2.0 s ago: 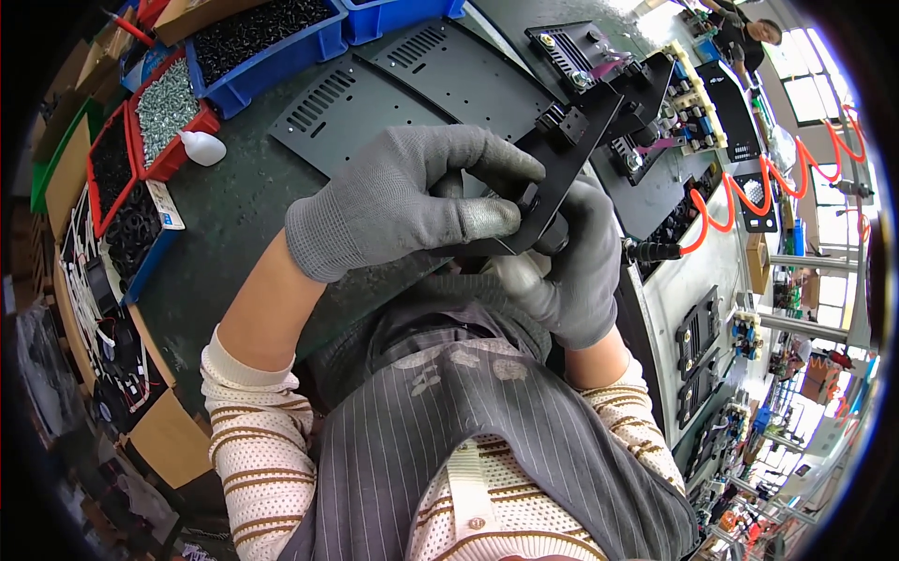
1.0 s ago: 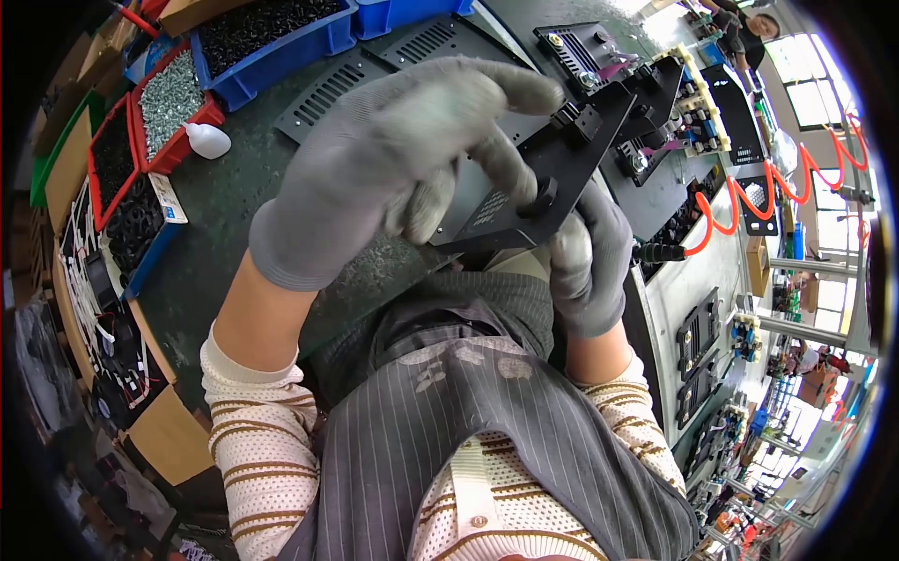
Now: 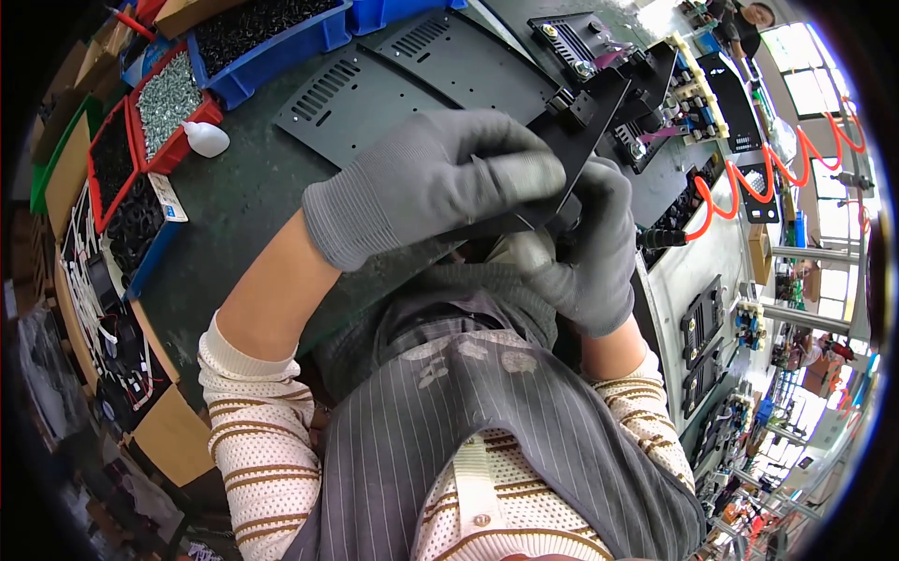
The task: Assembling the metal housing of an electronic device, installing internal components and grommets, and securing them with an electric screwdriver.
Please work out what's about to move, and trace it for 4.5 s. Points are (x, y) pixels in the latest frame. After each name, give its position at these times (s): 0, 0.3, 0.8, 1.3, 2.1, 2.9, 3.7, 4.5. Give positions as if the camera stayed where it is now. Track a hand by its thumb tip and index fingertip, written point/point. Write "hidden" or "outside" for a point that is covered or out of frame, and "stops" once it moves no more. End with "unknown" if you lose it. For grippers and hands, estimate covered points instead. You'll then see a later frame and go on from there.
white glue bottle: (207, 139) (207, 139) (207, 139) (207, 139) (195, 140) (401, 173) (413, 171) (436, 177)
black cable gland with nut: (562, 210) (557, 216) (549, 194) (542, 193) stops
left hand: (551, 174)/(548, 162) (490, 181)/(559, 151) (511, 181)/(540, 128) (526, 202)/(542, 155) (218, 134)/(176, 146) (396, 203)/(404, 119) (457, 188)/(523, 124) (494, 174)/(540, 111)
right hand: (519, 225)/(571, 169) (566, 238)/(543, 195) (529, 218)/(567, 182) (507, 232)/(547, 190) (488, 206)/(497, 188) (477, 197)/(488, 182) (499, 201)/(508, 182) (483, 195)/(487, 176)

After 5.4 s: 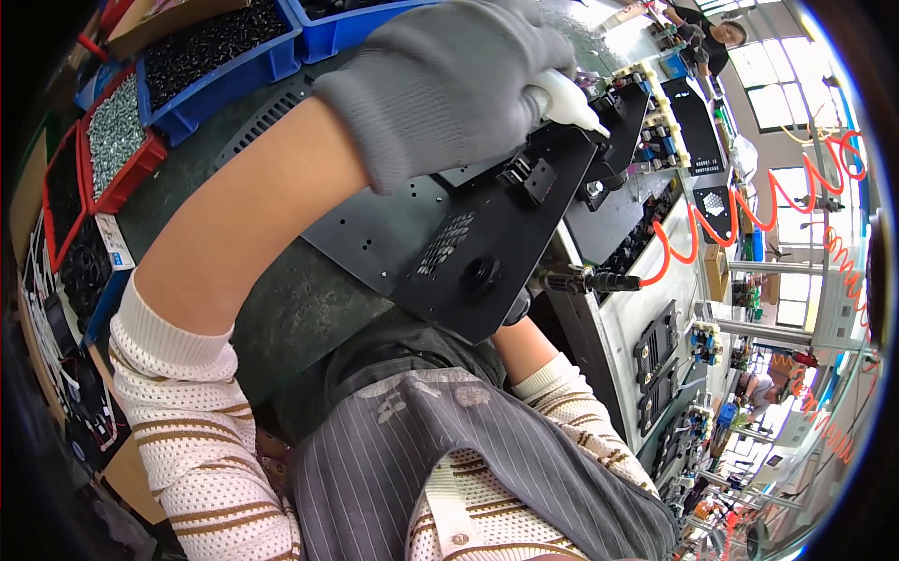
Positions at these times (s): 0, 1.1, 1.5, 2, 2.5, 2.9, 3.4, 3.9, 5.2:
black metal housing with red switch: (442, 238) (442, 238) (442, 238) (442, 238) (442, 238) (442, 238) (401, 193) (283, 198) (334, 199)
black metal housing with red switch: (618, 126) (618, 126) (618, 126) (618, 126) (618, 126) (472, 148) (471, 180) (464, 212) (444, 120)
white glue bottle: (562, 101) (610, 134) (423, 77) (187, 89) (155, 210) (159, 190) stops
black cable gland with nut: (483, 278) (483, 278) (483, 278) (483, 278) (483, 278) (483, 278) (366, 238) (172, 281) (353, 271)
left hand: (593, 85)/(612, 40) (599, 100)/(602, 72) (594, 110)/(598, 84) (177, 114)/(200, 89) (170, 208)/(155, 191) (163, 233)/(143, 212) (399, 303)/(385, 281) (298, 290)/(277, 270) (103, 410)/(84, 408)
right hand: (450, 246)/(454, 227) (436, 263)/(447, 230) (433, 269)/(442, 227) (435, 207)/(439, 191) (400, 93)/(407, 91) (398, 52)/(405, 58) (555, 85)/(543, 98) (552, 116)/(522, 99) (528, 144)/(539, 127)

